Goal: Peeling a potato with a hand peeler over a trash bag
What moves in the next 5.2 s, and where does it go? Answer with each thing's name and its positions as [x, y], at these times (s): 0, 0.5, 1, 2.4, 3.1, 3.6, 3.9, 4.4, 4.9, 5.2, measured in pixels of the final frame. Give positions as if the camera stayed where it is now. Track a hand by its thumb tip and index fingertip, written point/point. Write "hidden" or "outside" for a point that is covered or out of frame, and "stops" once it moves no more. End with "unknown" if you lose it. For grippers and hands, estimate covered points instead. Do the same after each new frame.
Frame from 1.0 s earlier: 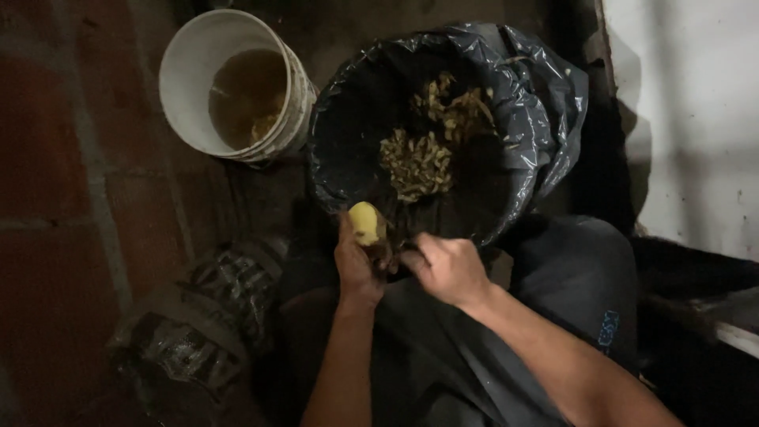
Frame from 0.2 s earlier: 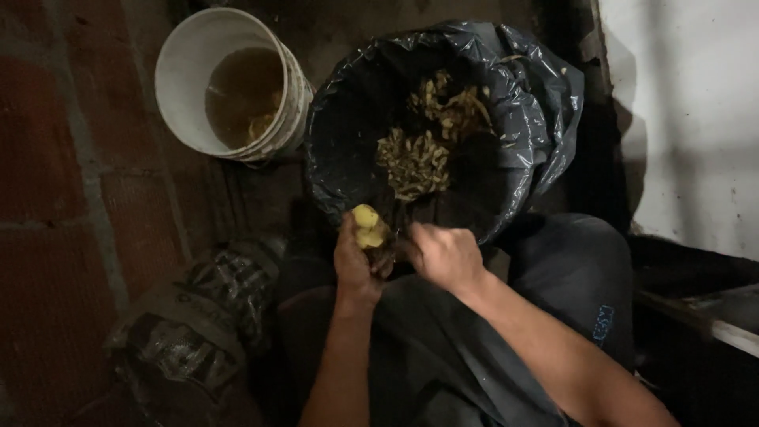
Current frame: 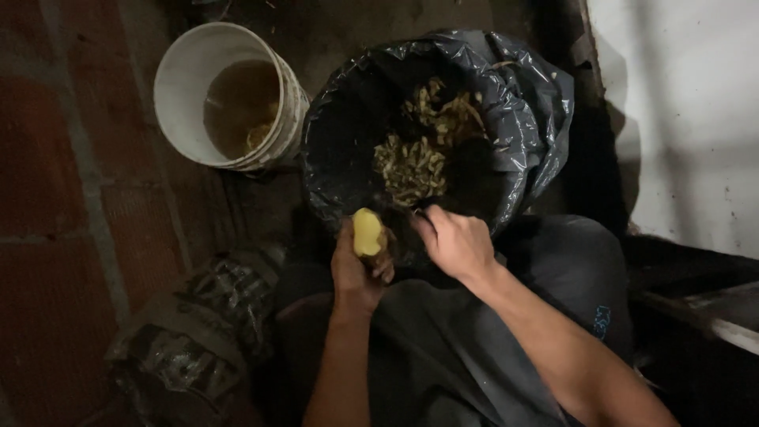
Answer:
yellow potato: [368, 234] [378, 241] [379, 240] [379, 234] [374, 241] [377, 235] [381, 239] [380, 228] [386, 224] [387, 224]
metal hand peeler: [412, 212] [413, 207] [407, 235] [404, 224] [408, 220] [411, 209] [404, 228] [414, 215] [410, 220] [415, 231]
left hand: [341, 214]/[382, 235] [350, 213]/[394, 238] [362, 218]/[376, 231] [397, 246]/[390, 247] [390, 258]/[387, 248] [394, 251]/[387, 247] [397, 256]/[386, 233] [396, 242]/[376, 215] [408, 243]/[393, 217] [408, 245]/[394, 212]

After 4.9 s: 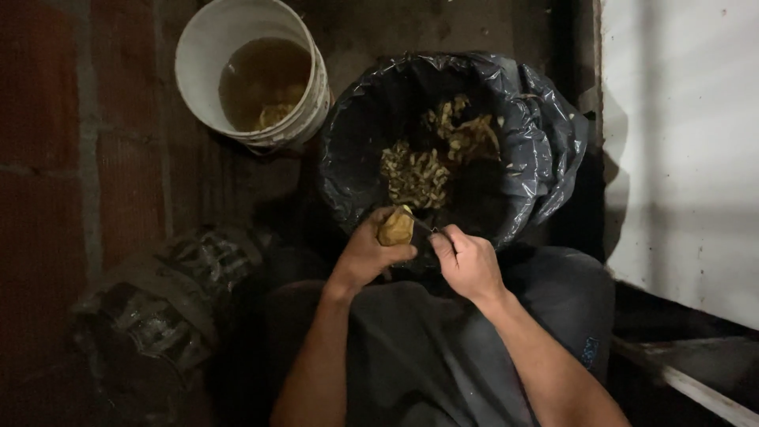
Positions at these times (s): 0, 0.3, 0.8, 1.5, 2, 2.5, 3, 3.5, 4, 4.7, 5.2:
yellow potato: [396, 227] [397, 226] [396, 231] [399, 227] [271, 112] hidden hidden hidden hidden hidden hidden
metal hand peeler: [425, 227] [426, 239] [429, 231] [444, 218] [449, 214] [454, 210] [349, 218] [204, 289] [298, 208] [249, 244] [255, 247]
printed plastic sack: [168, 306] [168, 306] [168, 306] [168, 306] [168, 306] [168, 306] [192, 285] [186, 304] [236, 262] [171, 309] [196, 316]
left hand: [417, 249]/[402, 221] [417, 251]/[404, 217] [407, 251]/[390, 218] [401, 243]/[384, 213] [295, 123]/[271, 121] [195, 257]/[179, 249] [147, 360]/[169, 364] [189, 327]/[198, 333] [207, 318]/[238, 324] [95, 354]/[116, 344] [239, 355]/[224, 351]
right hand: [436, 236]/[443, 246] [429, 239]/[440, 246] [434, 235]/[446, 239] [452, 224]/[467, 233] [453, 223]/[464, 239] [454, 218]/[468, 225] [334, 236]/[351, 230] [213, 306]/[240, 288] [298, 218]/[310, 230] [242, 247]/[254, 264] [263, 258]/[276, 266]

